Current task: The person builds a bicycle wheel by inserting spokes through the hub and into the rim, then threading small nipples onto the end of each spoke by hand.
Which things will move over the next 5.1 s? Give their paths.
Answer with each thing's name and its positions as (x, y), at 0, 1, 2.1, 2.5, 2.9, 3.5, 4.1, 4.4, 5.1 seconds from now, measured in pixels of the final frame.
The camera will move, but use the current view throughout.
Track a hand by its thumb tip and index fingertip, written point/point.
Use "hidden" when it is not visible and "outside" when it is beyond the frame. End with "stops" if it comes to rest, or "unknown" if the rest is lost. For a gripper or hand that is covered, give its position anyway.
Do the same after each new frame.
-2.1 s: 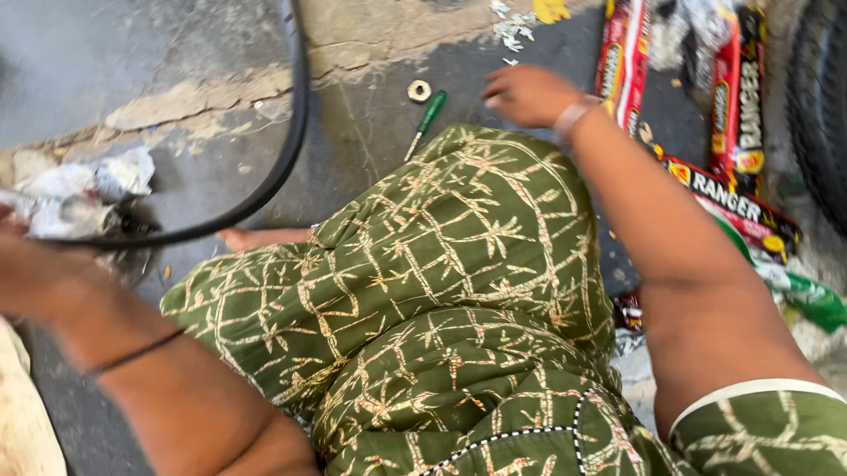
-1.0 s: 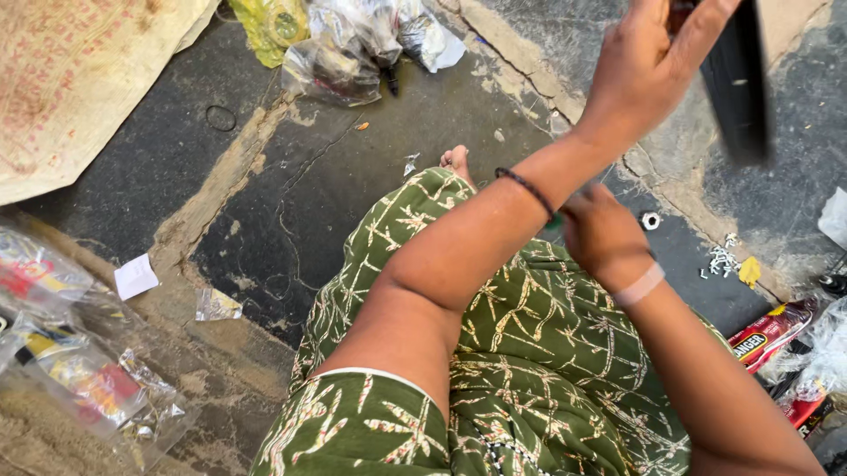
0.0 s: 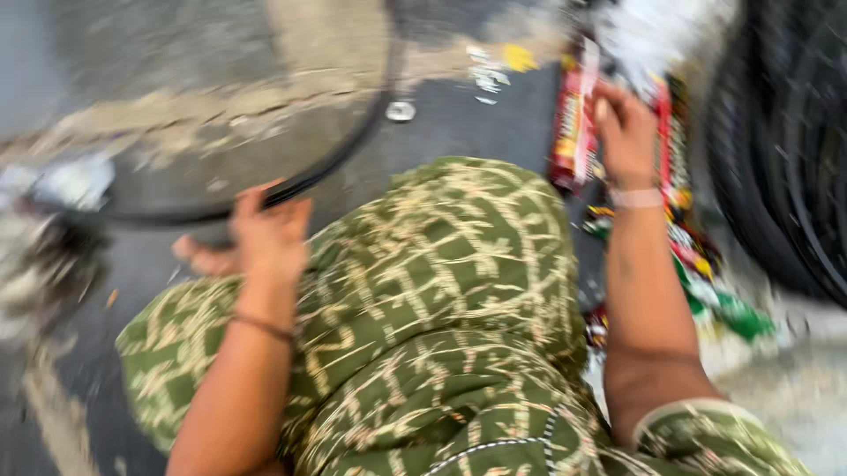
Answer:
black bicycle rim: (212, 73) (220, 50) (228, 47) stops
black wheel hub with spokes: (452, 143) (452, 143) (452, 143) (610, 90) (598, 47) (590, 55) (342, 28) (250, 157) (325, 149)
left hand: (274, 200)/(280, 197) (259, 209)/(265, 211) (300, 224)/(286, 224) (303, 223)/(289, 225) (318, 214)/(307, 210) (332, 200)/(318, 184) (404, 151)/(404, 106) (374, 167)/(382, 155) (328, 80)/(323, 57)
right hand: (598, 115)/(593, 104) (582, 160)/(596, 153) (622, 90)/(630, 84) (598, 108)/(615, 98) (589, 149)/(598, 145) (609, 134)/(600, 135) (550, 216)/(518, 202) (501, 264)/(462, 250) outside

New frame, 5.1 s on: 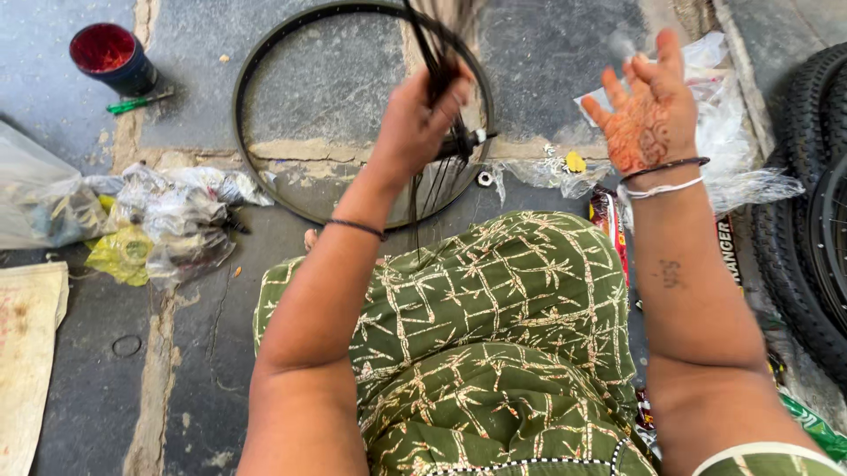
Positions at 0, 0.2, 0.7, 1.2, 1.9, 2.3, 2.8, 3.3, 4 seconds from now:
black wheel hub with spokes: (450, 141) (441, 127) (409, 141) (406, 136) (386, 134) (378, 131) (370, 128) (417, 124) (428, 115)
left hand: (469, 94)/(467, 85) (426, 53)/(440, 47) (407, 121)/(404, 84) (391, 89)/(392, 76) (324, 67)/(353, 87) (305, 63)/(335, 81) (301, 61)/(331, 83) (382, 40)/(395, 76) (403, 19)/(411, 60)
right hand: (641, 65)/(667, 29) (551, 113)/(561, 68) (415, 145)/(416, 121) (391, 78)/(398, 77) outside outside (499, 61)/(494, 30) (543, 80)/(541, 69) (439, 90)/(421, 82)

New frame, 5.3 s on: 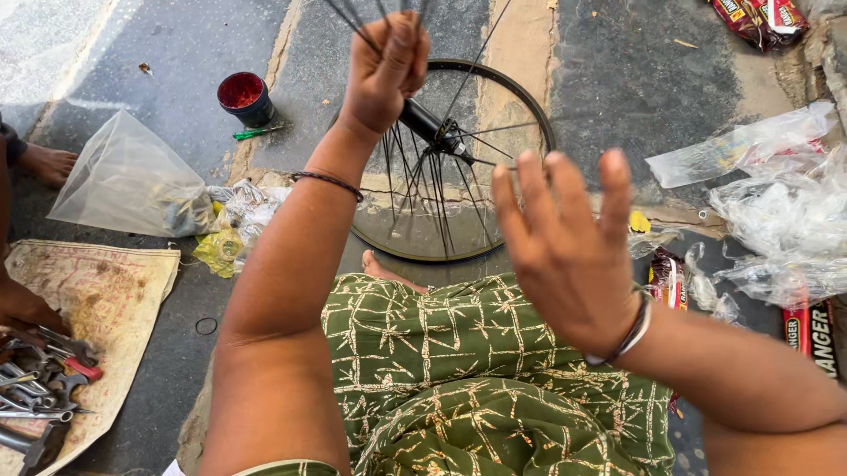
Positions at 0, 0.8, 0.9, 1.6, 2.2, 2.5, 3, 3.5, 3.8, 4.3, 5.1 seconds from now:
black wheel hub with spokes: (426, 124) (441, 135) (445, 145) (428, 145) (432, 147) (432, 143) (435, 147) (431, 142) (433, 147) (430, 136) (450, 163)
left hand: (399, 25)/(415, 63) (368, 71)/(413, 77) (393, 94)/(426, 82) (352, 58)/(366, 95) (376, 71)/(378, 101) (377, 67)/(380, 98) (385, 78)/(388, 104) (372, 69)/(376, 100) (377, 68)/(383, 98) (398, 37)/(404, 78) (408, 47)/(416, 93)
right hand: (527, 212)/(511, 170) (546, 112)/(544, 55) (512, 87)/(497, 58) (407, 283)/(365, 273) (488, 170)/(490, 157) (490, 189)/(495, 168) (480, 180)/(482, 170) (500, 163)/(505, 149) (503, 152)/(496, 126) (417, 208)/(452, 96) (484, 50)/(464, 79)

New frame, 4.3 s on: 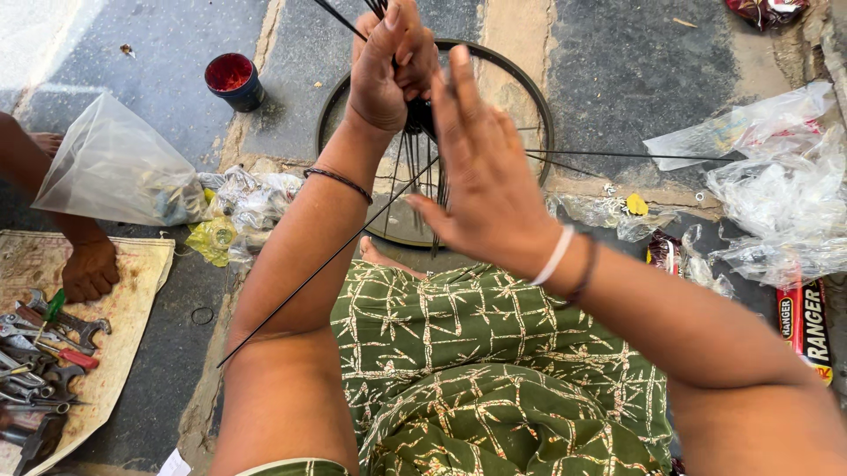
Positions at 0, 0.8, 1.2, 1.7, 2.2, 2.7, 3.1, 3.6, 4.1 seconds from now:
black wheel hub with spokes: (423, 119) (444, 147) (444, 146) (443, 163) (452, 169) (470, 154) (481, 141) (493, 106) (492, 90)
left hand: (388, 13)/(395, 58) (400, 24)/(408, 74) (389, 23)/(401, 75) (405, 41)/(413, 90) (486, 50)/(472, 42) (506, 61)/(484, 26) (476, 46)/(482, 53) (346, 195)/(369, 201) (420, 215)/(436, 217)
right hand: (411, 195)/(447, 76) (481, 27)/(459, 58) (532, 29)/(473, 60) (525, 29)/(463, 87) (542, 41)/(495, 94) (579, 26)/(524, 76) (590, 19)/(534, 66) outside/(557, 24) outside/(559, 11)

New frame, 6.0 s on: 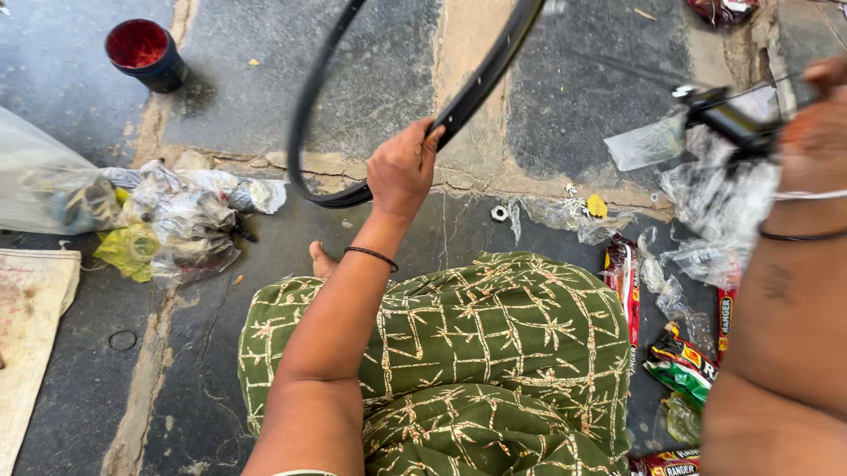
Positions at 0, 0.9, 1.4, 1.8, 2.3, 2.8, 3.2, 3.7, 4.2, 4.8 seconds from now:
black bicycle rim: (417, 86) (394, 93) (388, 127) (377, 133) (365, 139) (365, 138) (361, 139) (358, 141) (375, 140) (405, 139)
black wheel hub with spokes: (732, 124) (491, 173) (476, 186) (467, 194) (466, 196) (466, 199) (465, 204) (462, 211) (456, 217) (452, 212)
left hand: (438, 130)/(428, 125) (400, 203)/(404, 185) (392, 136)/(411, 145) (353, 155)/(365, 93) (348, 162)/(322, 75) (355, 159)/(345, 100) (346, 157)/(361, 122) (342, 156)/(363, 123) (356, 179)/(377, 141) (385, 197)/(403, 163)
right hand: outside/(834, 71) (545, 82)/(522, 119) (512, 115)/(497, 147) (486, 133)/(477, 163) (488, 131)/(480, 163) (489, 132)/(483, 163) (477, 140)/(472, 172) (470, 148)/(468, 179) (463, 141)/(455, 174) (469, 138)/(457, 164)

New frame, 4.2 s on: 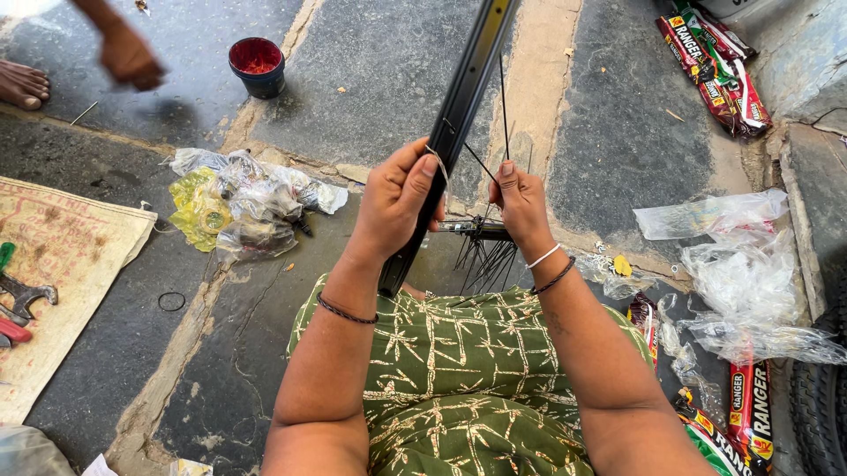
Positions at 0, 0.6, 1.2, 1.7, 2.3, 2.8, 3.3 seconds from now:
black bicycle rim: (446, 139) (470, 142) (518, 149) (518, 159) (428, 172) (455, 170) (486, 165)
black wheel hub with spokes: (490, 230) (487, 225) (498, 219) (519, 211) (474, 224) (497, 214) (508, 209)
left hand: (430, 160)/(448, 139) (450, 179)/(465, 161) (414, 193)/(446, 170) (487, 224)/(497, 182) (481, 205)/(475, 216) (504, 192)/(488, 211) (505, 189)/(486, 204)
right hand: (508, 164)/(495, 194) (514, 162)/(497, 185) (536, 159)/(509, 176) (547, 135)/(518, 151) (518, 128)/(483, 162) (603, 242)/(602, 240) (628, 294)/(633, 273)

